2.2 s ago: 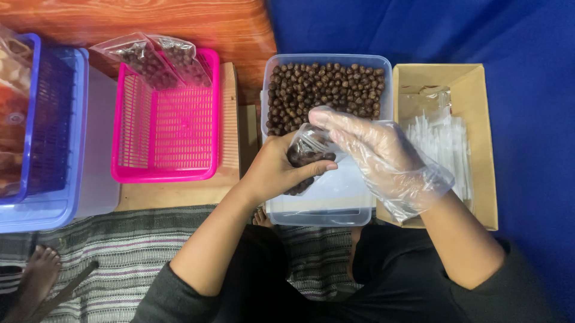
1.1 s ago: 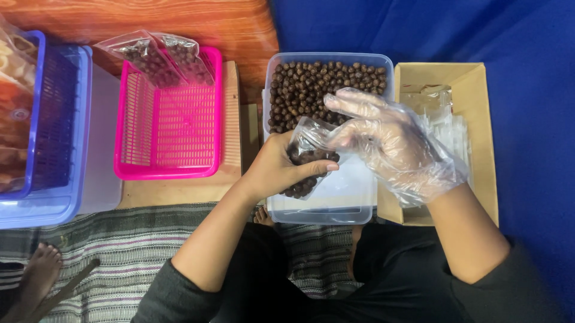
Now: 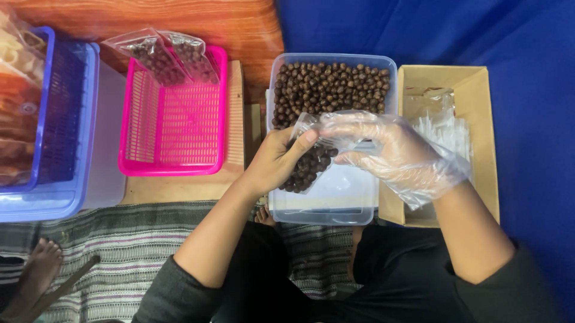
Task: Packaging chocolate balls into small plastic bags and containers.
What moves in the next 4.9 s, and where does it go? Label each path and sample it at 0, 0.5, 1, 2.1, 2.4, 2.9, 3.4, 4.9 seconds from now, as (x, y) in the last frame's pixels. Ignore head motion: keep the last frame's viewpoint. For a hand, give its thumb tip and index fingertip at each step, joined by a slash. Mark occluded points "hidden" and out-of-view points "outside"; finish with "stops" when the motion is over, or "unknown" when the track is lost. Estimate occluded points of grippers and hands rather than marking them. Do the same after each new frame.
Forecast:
left hand: (312, 134)/(298, 154) (320, 144)/(320, 161) (305, 130)/(293, 163) (313, 136)/(288, 159) (306, 131)/(284, 157) (315, 136)/(291, 162) stops
right hand: (334, 162)/(323, 125) (331, 174)/(320, 165) (331, 163)/(321, 139) (339, 171)/(320, 157) (334, 166)/(326, 150) (333, 175)/(326, 161) (332, 179)/(318, 129) (334, 176)/(321, 166)

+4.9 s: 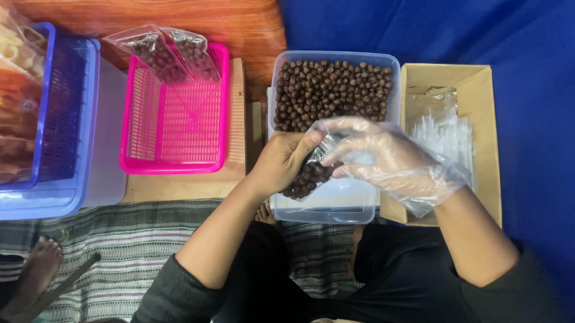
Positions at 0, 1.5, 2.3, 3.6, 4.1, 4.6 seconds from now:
clear zip bag of chocolate balls: (314, 164) (310, 158) (318, 154) (297, 157) (303, 140) (310, 149)
left hand: (318, 136)/(293, 158) (311, 131)/(286, 154) (340, 165)/(337, 148) (319, 164)/(301, 159) (319, 146)/(299, 144) (331, 161)/(311, 153)
right hand: (337, 174)/(324, 165) (333, 162)/(323, 148) (347, 142)/(334, 142) (335, 128)/(338, 115) (330, 127)/(329, 124) (353, 122)/(344, 116)

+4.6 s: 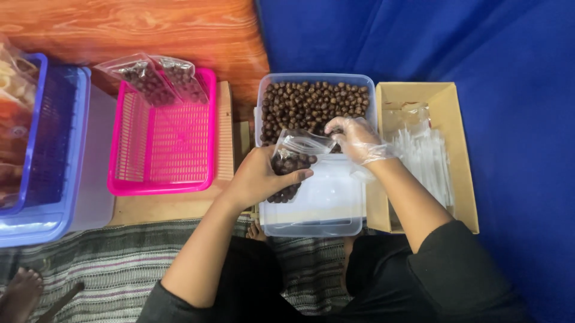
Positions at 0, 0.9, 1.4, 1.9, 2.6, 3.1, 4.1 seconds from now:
left hand: (313, 173)/(295, 167) (311, 175)/(295, 169) (311, 175)/(296, 169) (312, 177)/(297, 169) (316, 181)/(303, 172) (314, 177)/(301, 169) (315, 183)/(314, 163)
right hand: (335, 137)/(327, 132) (342, 90)/(331, 114) (313, 138)/(307, 127) (314, 137)/(303, 129) (318, 141)/(309, 135) (335, 120)/(320, 117) (354, 107)/(334, 113)

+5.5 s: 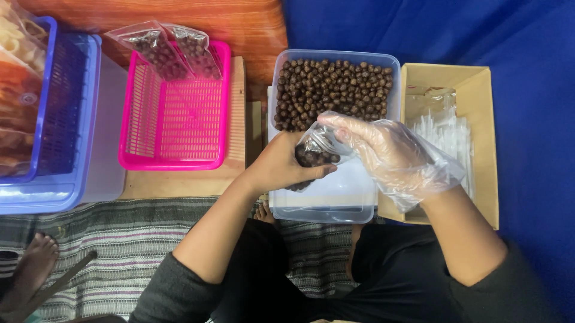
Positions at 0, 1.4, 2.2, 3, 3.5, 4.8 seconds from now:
left hand: (333, 177)/(319, 165) (331, 161)/(322, 153) (330, 158)/(326, 151) (330, 160)/(320, 152) (333, 167)/(327, 152) (331, 160)/(322, 155)
right hand: (343, 127)/(322, 115) (340, 140)/(322, 140) (352, 137)/(323, 127) (345, 145)/(321, 138) (347, 132)/(333, 134) (354, 143)/(324, 127)

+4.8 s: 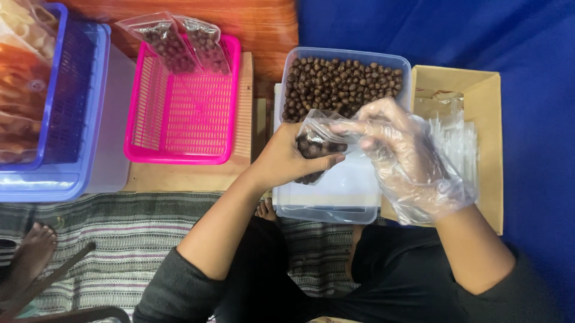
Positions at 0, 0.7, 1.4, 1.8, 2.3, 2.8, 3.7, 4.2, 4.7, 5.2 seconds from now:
clear zip bag of chocolate balls: (320, 145) (322, 149) (324, 148) (328, 153) (329, 158) (329, 155) (322, 148) (323, 149) (322, 147) (324, 151)
left hand: (341, 159)/(332, 154) (339, 163)/(331, 151) (342, 162)/(340, 152) (346, 169)/(339, 160) (345, 177)/(334, 164) (346, 174)/(343, 161) (342, 168)/(333, 145) (346, 166)/(333, 155) (342, 160)/(344, 139) (343, 166)/(339, 148)
right hand: (369, 142)/(336, 125) (368, 129)/(343, 141) (400, 110)/(383, 84) (368, 121)/(358, 89) (358, 119)/(348, 80) (358, 137)/(345, 97) (335, 146)/(326, 126) (352, 130)/(333, 119) (364, 130)/(355, 123) (358, 143)/(329, 131)

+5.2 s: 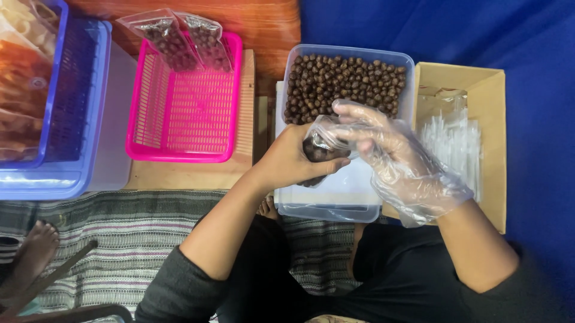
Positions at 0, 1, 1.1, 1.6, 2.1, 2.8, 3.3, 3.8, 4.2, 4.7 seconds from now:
right hand: (360, 141)/(330, 129) (399, 160)/(346, 133) (402, 169)/(344, 132) (386, 156)/(340, 130) (374, 145)/(339, 128) (373, 135)/(339, 128) (372, 151)/(337, 128) (392, 140)/(352, 137) (402, 146)/(354, 138) (361, 116)/(357, 107)

